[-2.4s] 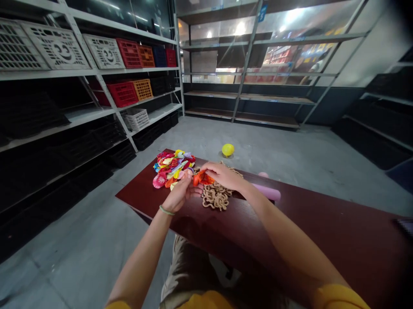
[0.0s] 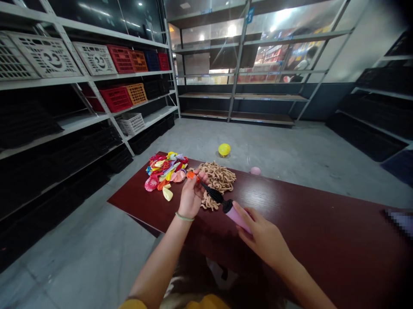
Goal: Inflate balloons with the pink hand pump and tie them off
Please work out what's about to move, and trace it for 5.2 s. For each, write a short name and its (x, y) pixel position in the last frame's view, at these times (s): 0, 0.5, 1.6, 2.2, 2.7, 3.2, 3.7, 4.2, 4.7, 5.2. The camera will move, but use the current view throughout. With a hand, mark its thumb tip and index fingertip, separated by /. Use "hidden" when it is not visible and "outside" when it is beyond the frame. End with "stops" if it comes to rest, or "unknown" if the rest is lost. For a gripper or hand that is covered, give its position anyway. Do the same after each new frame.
orange balloon: (192, 175) (197, 176) (195, 173) (188, 157) (172, 145) (194, 148) (187, 149) (181, 140) (191, 157) (186, 154)
pink hand pump: (235, 215) (232, 215) (225, 214) (230, 220) (238, 229) (225, 215) (226, 216) (231, 224) (223, 221) (224, 217)
left hand: (197, 175)/(199, 171) (205, 177)/(204, 173) (200, 168)/(204, 176) (198, 169)/(201, 176) (184, 155)/(187, 161) (201, 161)/(204, 169) (202, 164)/(204, 172) (190, 150)/(192, 157) (196, 164)/(198, 172) (200, 167)/(202, 175)
right hand: (242, 227)/(234, 203) (238, 227)/(232, 203) (226, 229)/(228, 210) (236, 233)/(236, 212) (244, 247)/(243, 222) (231, 230)/(232, 207) (231, 229)/(231, 206) (239, 244)/(237, 219) (230, 237)/(228, 214) (229, 230)/(228, 208)

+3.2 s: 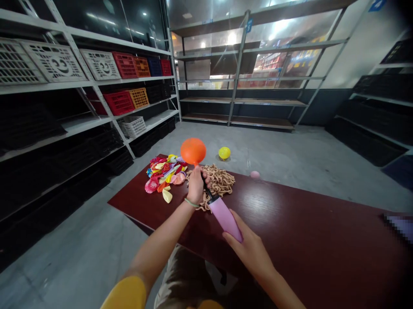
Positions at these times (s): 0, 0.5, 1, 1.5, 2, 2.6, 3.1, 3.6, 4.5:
orange balloon: (193, 151) (187, 152) (180, 144) (190, 159) (185, 157) (176, 148) (179, 153) (186, 156) (192, 158)
pink hand pump: (222, 215) (223, 217) (228, 224) (220, 221) (221, 217) (227, 230) (221, 228) (218, 218) (216, 221)
left hand: (200, 164)/(202, 171) (200, 167)/(202, 174) (189, 153)/(191, 159) (195, 167)/(197, 174) (199, 170)/(201, 177) (187, 163)/(189, 170) (185, 164)/(188, 171) (196, 171)/(198, 179) (194, 171)/(197, 179)
right hand: (229, 232)/(230, 210) (229, 231)/(229, 208) (236, 246)/(235, 221) (228, 239)/(226, 216) (227, 231)/(226, 210) (236, 251)/(233, 225) (229, 249)/(227, 223) (222, 231)/(222, 209) (223, 236)/(222, 213)

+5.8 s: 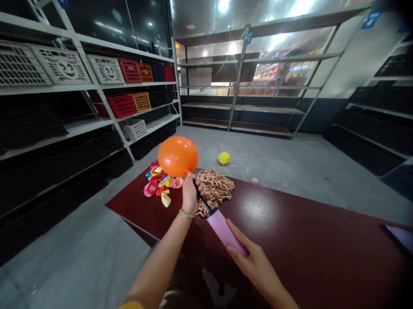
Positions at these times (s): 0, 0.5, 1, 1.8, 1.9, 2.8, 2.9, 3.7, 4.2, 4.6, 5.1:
orange balloon: (178, 156) (172, 157) (184, 154) (176, 156) (178, 156) (194, 157) (197, 161) (189, 151) (181, 159) (195, 152) (185, 159)
pink hand pump: (222, 229) (230, 238) (218, 222) (226, 231) (222, 226) (224, 228) (226, 231) (220, 226) (232, 241) (225, 233) (228, 233)
left hand: (193, 171)/(195, 178) (183, 163)/(186, 170) (198, 176)/(201, 184) (196, 172)/(200, 178) (199, 176)/(203, 182) (203, 178)/(207, 185) (203, 177)/(206, 185) (198, 174)/(202, 182) (199, 169)/(202, 177) (200, 176)/(202, 183) (202, 176)/(205, 184)
right hand: (229, 244)/(228, 220) (240, 260)/(236, 233) (224, 238)/(223, 214) (232, 247)/(230, 223) (227, 241)/(226, 217) (230, 242)/(230, 220) (233, 249)/(232, 225) (225, 243)/(226, 218) (240, 262)/(239, 234) (232, 252)/(233, 226) (233, 248)/(235, 224)

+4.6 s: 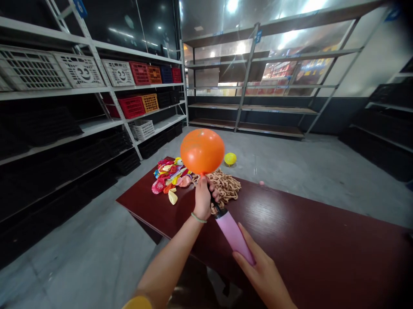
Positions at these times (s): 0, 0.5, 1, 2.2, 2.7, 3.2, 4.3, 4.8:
orange balloon: (202, 151) (192, 157) (188, 161) (184, 155) (195, 164) (187, 160) (200, 163) (201, 165)
pink hand pump: (231, 232) (236, 228) (251, 232) (233, 219) (242, 228) (249, 196) (246, 195) (258, 200)
left hand: (206, 174)/(209, 182) (209, 175)/(211, 183) (201, 166)/(204, 174) (201, 176)/(205, 184) (201, 175)/(205, 183) (201, 182)/(204, 184) (208, 188)/(210, 193) (196, 187)/(197, 194)
right hand: (238, 251)/(239, 225) (239, 247)/(241, 224) (256, 264)/(254, 236) (238, 242)/(238, 218) (251, 251)/(251, 226) (261, 214)/(258, 198) (252, 209)/(252, 196) (221, 189)/(217, 189)

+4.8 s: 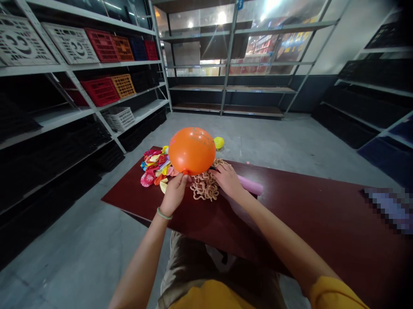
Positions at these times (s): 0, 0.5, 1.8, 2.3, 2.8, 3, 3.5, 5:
orange balloon: (192, 151) (183, 145) (240, 245) (277, 226) (281, 233) (284, 231) (267, 203) (259, 150)
beige elastic tie: hidden (224, 175) (234, 163) (241, 169) (243, 170) (242, 170) hidden (254, 183)
left hand: (189, 175)/(190, 182) (191, 171)/(194, 180) (220, 176)/(219, 175) (235, 180)/(239, 182) (238, 180)/(239, 187) (235, 180)/(233, 189) (236, 175)/(233, 182) (240, 165)/(234, 171)
right hand: (214, 174)/(210, 173) (228, 168)/(226, 169) (237, 159)/(234, 157) (246, 171)/(247, 174) (252, 171)/(251, 176) (251, 170)/(252, 177) (247, 171)/(244, 176) (272, 187)/(282, 200)

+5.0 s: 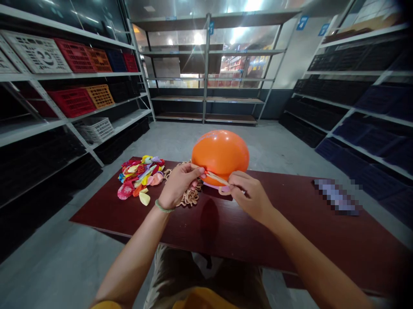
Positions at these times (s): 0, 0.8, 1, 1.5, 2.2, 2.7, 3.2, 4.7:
orange balloon: (221, 154) (224, 219) (225, 245) (230, 224) (225, 218) (235, 238) (238, 219) (213, 201)
beige elastic tie: (219, 183) (217, 189) (216, 190) (214, 190) (214, 185) (209, 191) (209, 187) (199, 189)
left hand: (207, 168)/(203, 175) (209, 196)/(216, 189) (208, 202)/(213, 201) (210, 203)/(210, 207) (221, 197)/(218, 202) (221, 203)/(218, 213) (219, 192)/(219, 201) (198, 184)/(198, 190)
right hand: (232, 185)/(239, 195) (230, 187)/(229, 188) (227, 189)/(224, 185) (223, 179)/(221, 187) (218, 176)/(213, 181) (204, 186)/(206, 187) (223, 185)/(218, 188) (208, 200)/(212, 204)

